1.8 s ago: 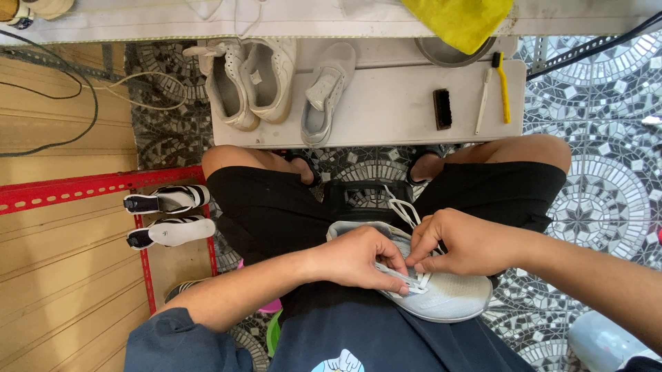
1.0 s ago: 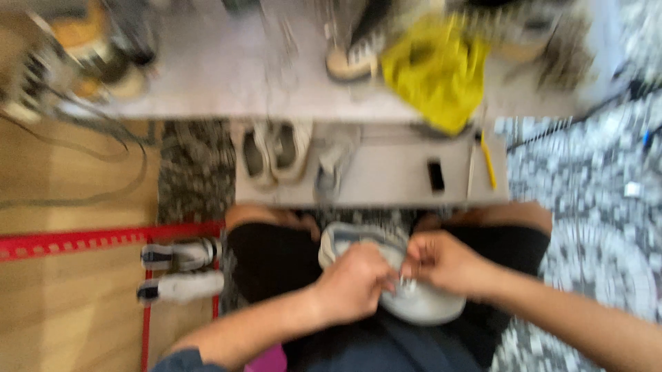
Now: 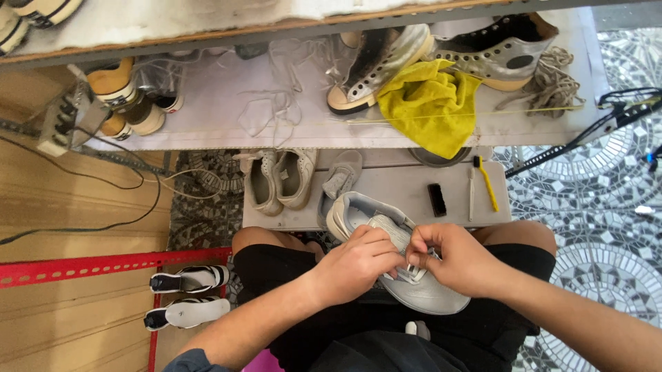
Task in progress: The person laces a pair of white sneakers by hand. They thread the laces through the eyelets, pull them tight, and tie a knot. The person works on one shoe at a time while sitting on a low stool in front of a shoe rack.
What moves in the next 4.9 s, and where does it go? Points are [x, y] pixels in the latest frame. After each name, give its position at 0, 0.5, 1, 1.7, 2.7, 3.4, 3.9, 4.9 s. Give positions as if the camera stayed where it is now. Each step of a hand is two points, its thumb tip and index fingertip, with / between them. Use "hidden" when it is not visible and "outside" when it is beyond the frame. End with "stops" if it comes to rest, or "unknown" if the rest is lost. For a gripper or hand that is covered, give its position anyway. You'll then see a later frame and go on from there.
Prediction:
light gray-white sneaker: [398, 256] [405, 258] [406, 262] [412, 283] [416, 281] [426, 306] [427, 299] [387, 200]
white shoelace: [410, 271] [414, 268] [414, 275] [417, 286] [419, 288] [430, 298] [434, 302] [387, 203]
left hand: [400, 265]/[394, 266] [407, 264]/[405, 257] [406, 264]/[405, 269] [411, 279]/[411, 269] [402, 260]/[411, 269] [420, 309]/[416, 287] [420, 314]/[416, 286] [403, 230]/[388, 224]
right hand: [410, 260]/[424, 257] [413, 255]/[430, 251] [410, 266]/[427, 266] [411, 272]/[438, 265] [432, 268]/[443, 274] [414, 279]/[460, 265] [420, 284]/[460, 267] [405, 214]/[405, 211]

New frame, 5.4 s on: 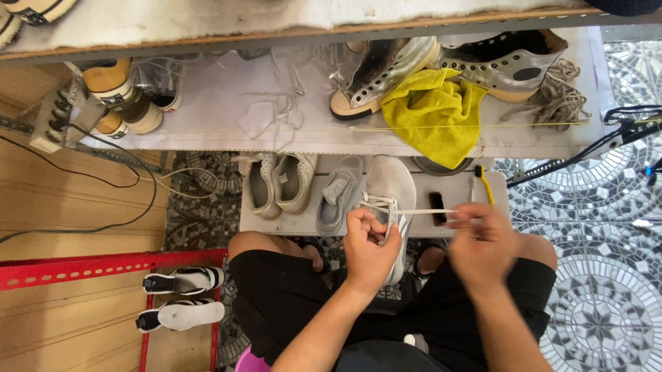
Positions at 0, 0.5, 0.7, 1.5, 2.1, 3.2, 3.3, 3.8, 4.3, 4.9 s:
white shoelace: [403, 211] [394, 207] [391, 206] [381, 202] [380, 200] [374, 201] [375, 200] [373, 200] stops
left hand: [393, 227]/[373, 221] [382, 221]/[365, 214] [386, 221]/[375, 215] [383, 222]/[354, 209] [373, 219]/[363, 208] [312, 191]/[307, 197] [293, 186]/[295, 195] [258, 201]/[255, 212] [236, 196]/[236, 206] [287, 239]/[284, 255]

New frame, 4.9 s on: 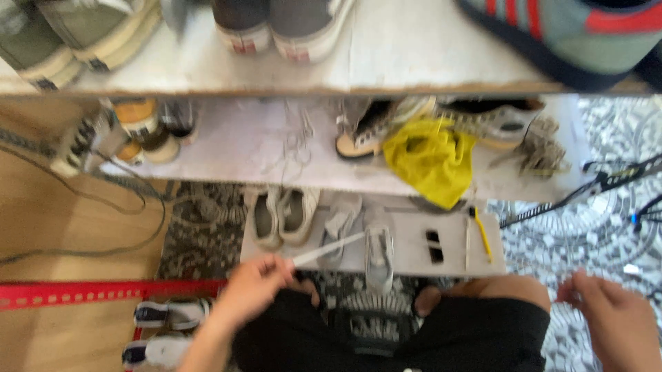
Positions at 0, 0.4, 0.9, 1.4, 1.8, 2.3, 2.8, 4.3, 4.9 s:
white shoelace: [370, 234] [374, 233] [378, 232] [377, 230] [378, 231] [376, 231] [376, 231] [390, 244] [356, 257]
left hand: [291, 266]/[288, 282] [332, 311]/[308, 316] [369, 229]/[369, 229] [369, 226]/[368, 227] [371, 221]/[369, 220] [364, 223]/[361, 227] [368, 228]/[362, 226] [360, 248]/[359, 248] [362, 251]/[378, 236]
right hand: [578, 270]/[562, 293] outside/[636, 344] [404, 235]/[404, 233] [384, 229]/[384, 226] [385, 227]/[386, 227] [385, 229]/[389, 229] [388, 229]/[393, 231] [502, 298]/[472, 263] [346, 247]/[319, 251]

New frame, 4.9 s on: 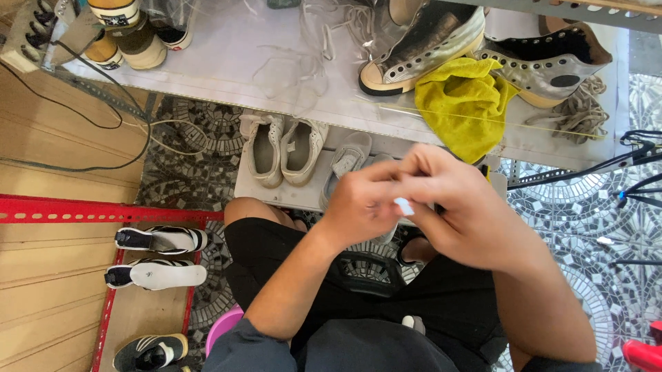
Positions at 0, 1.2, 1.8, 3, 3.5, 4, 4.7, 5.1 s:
white shoelace: [403, 207] [348, 209] [399, 241] [450, 198] [492, 167] [402, 185] stops
left hand: [406, 200]/[423, 186] [258, 238]/[260, 248] [387, 305]/[399, 299] [407, 206]/[389, 204] [390, 209]/[379, 202] [390, 208]/[381, 201] [377, 209]/[379, 201] [379, 208]/[381, 202]
right hand: [401, 195]/[368, 196] [417, 211]/[418, 206] [408, 224]/[366, 238] [516, 244]/[501, 237] [485, 170]/[494, 139] [428, 175]/[430, 168] [389, 193]/[392, 195] [386, 201]/[392, 203]

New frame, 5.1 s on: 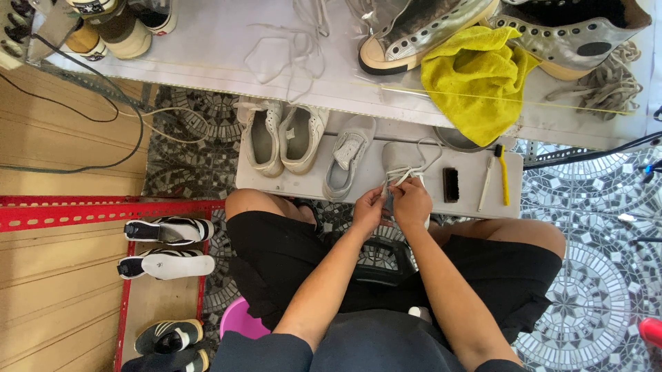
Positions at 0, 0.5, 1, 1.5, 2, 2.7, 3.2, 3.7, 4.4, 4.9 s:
white shoelace: [405, 173] [405, 173] [403, 173] [402, 175] [400, 172] [397, 176] [388, 176] [391, 174] [372, 187] [360, 210]
left hand: [385, 195]/[386, 188] [387, 195]/[387, 188] [390, 198]/[387, 189] [392, 196]/[387, 189] [391, 186]/[391, 186] [384, 187]/[384, 190] [358, 214]/[353, 214] [388, 186]/[382, 192] [314, 205]/[317, 211] [284, 284]/[273, 302]
right hand: [392, 187]/[398, 190] [393, 189]/[397, 193] [391, 189]/[395, 192] [394, 186]/[397, 189] [395, 179]/[397, 181] [416, 195]/[421, 189] [411, 195]/[416, 189] [404, 193]/[415, 184] [414, 195]/[420, 186] [419, 194]/[420, 193]

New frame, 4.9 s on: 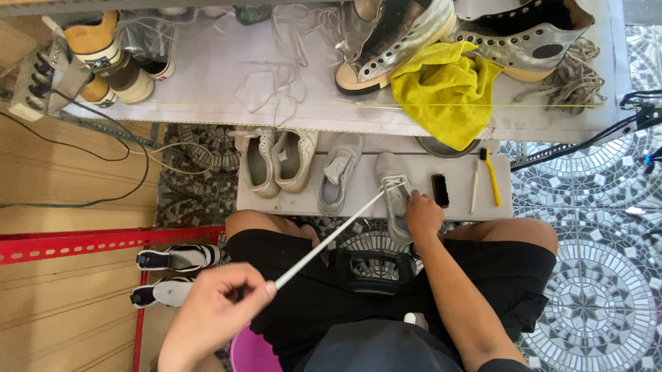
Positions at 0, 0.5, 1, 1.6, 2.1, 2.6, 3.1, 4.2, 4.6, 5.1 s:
white shoelace: [352, 219] [392, 184] [391, 182] [394, 182] [393, 184] stops
left hand: [273, 287]/[263, 304] [340, 245]/[334, 245] [384, 190]/[382, 192] [383, 194]/[384, 199] [384, 197]/[387, 204] [383, 198]/[385, 203] [388, 194]/[391, 199] [388, 204]/[387, 210] [384, 217]/[384, 221] [379, 199]/[377, 203]
right hand: [412, 201]/[414, 200] [405, 197]/[416, 191] [403, 180]/[404, 181] [409, 165]/[410, 170] [407, 187]/[407, 181] [404, 185]/[402, 181] [404, 175]/[403, 175] [395, 176]/[399, 173] [399, 182]/[405, 179] [412, 211]/[422, 200]

